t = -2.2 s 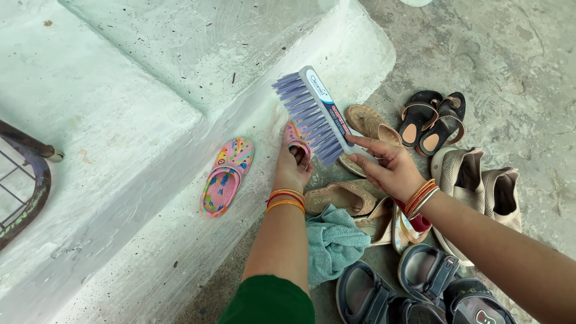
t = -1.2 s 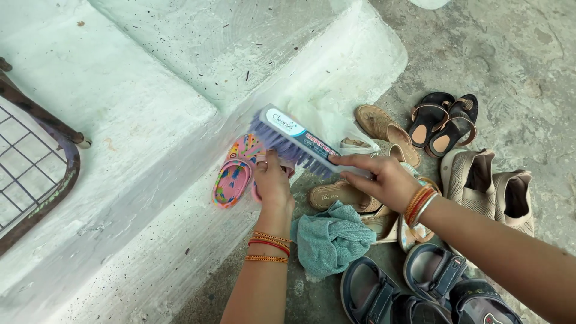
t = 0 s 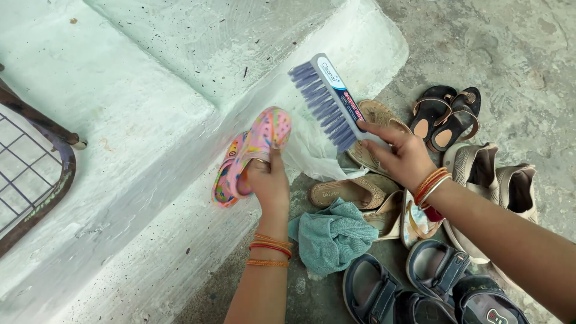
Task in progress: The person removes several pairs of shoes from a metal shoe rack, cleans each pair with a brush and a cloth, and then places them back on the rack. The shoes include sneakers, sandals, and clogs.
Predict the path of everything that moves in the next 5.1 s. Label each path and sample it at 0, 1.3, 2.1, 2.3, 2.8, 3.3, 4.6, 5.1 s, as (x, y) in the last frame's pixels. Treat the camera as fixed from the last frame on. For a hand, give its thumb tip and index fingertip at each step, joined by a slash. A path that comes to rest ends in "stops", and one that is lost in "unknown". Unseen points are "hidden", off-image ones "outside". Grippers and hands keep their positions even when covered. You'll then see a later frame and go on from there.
blue-bristled brush with red handle: (345, 114) (341, 114) (317, 156) stops
teal cleaning cloth: (333, 235) (333, 235) (333, 235) (313, 233) (306, 188) (306, 185) (267, 165) (251, 183)
pink multicolored child's clog: (261, 146) (274, 130) (267, 176) (265, 177) (280, 195) (277, 173) (297, 145) (285, 151)
left hand: (273, 147)/(278, 151) (234, 133)/(266, 115) (252, 172)/(266, 164) (255, 177)/(264, 172) (292, 187)/(293, 174) (273, 182)/(290, 172) (301, 182)/(295, 166) (296, 185)/(284, 164)
right hand: (364, 151)/(357, 129) (361, 168)/(355, 145) (326, 237)/(306, 214) (336, 262)/(314, 253) (291, 157)/(279, 140) (303, 144)/(295, 126) (285, 187)/(262, 170) (273, 205)/(245, 194)

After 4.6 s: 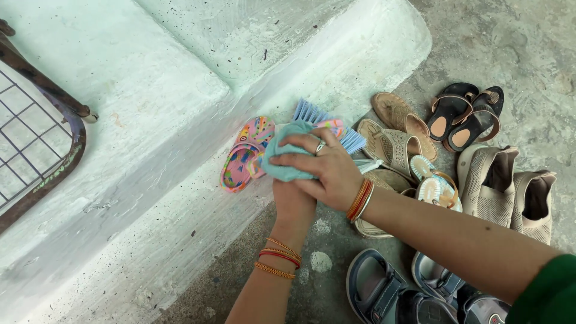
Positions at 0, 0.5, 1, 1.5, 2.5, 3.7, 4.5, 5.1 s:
teal cleaning cloth: (290, 151) (271, 169) (328, 146) (317, 149) (355, 167) (297, 147) (295, 114) (299, 118)
pink multicolored child's clog: (320, 133) (305, 140) (297, 160) (295, 151) (260, 200) stops
pink multicolored child's clog: (247, 154) (247, 154) (247, 154) (247, 154) (258, 146) (284, 124) (263, 148) (263, 155)
left hand: (315, 174)/(310, 157) (309, 176)/(299, 154) (299, 165)/(308, 158) (285, 153)/(298, 146) (264, 154)/(252, 161) (264, 144)/(295, 142) (312, 148)/(313, 147) (313, 160)/(310, 154)
right hand: (300, 177)/(279, 157) (287, 194)/(259, 180) (338, 143)/(326, 117) (324, 171)/(309, 148) (373, 141)/(361, 126) (296, 156)/(285, 134) (308, 150)/(287, 128) (301, 143)/(282, 124)

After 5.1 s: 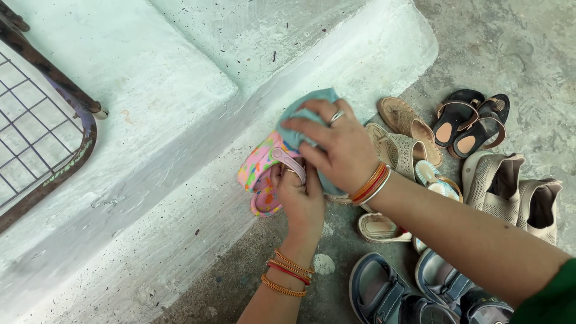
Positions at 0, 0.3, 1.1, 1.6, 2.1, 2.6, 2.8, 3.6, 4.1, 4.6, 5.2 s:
teal cleaning cloth: (306, 119) (330, 135) (341, 174) (337, 155) (341, 183) (325, 231) (334, 205) (299, 157) (289, 157) (339, 176) (328, 203)
pink multicolored child's clog: (270, 156) (291, 126) (280, 164) (305, 199) (292, 196) (293, 153) (272, 154) (276, 161) (274, 178) (257, 126) (251, 159)
left hand: (317, 161)/(314, 154) (301, 141)/(304, 139) (236, 132)/(280, 122) (268, 152)/(295, 169) (263, 149)/(312, 152) (253, 140)/(287, 140) (231, 139)/(262, 134) (250, 137)/(285, 124) (256, 141)/(282, 128) (220, 139)/(239, 128) (265, 173)/(257, 164)
right hand: (306, 144)/(288, 125) (335, 123)/(326, 94) (355, 131)/(343, 124) (330, 144)/(316, 137) (334, 122)/(317, 132) (325, 154)/(301, 165) (338, 153)/(320, 164) (298, 157)/(302, 135) (287, 164)/(290, 139) (334, 136)/(342, 130) (319, 193)/(322, 182)

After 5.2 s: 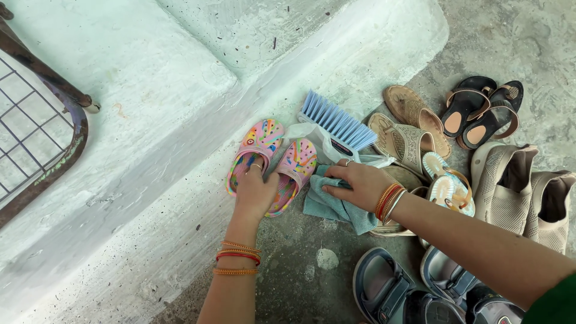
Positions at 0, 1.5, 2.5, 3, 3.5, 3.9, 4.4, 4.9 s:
teal cleaning cloth: (335, 201) (338, 236) (338, 236) (338, 236) (338, 236) (338, 236) hidden hidden
pink multicolored child's clog: (292, 174) (289, 158) hidden hidden hidden hidden hidden hidden
pink multicolored child's clog: (256, 153) (244, 137) hidden hidden hidden hidden hidden hidden
right hand: (326, 190)/(328, 178) (295, 181)/(290, 170) unknown

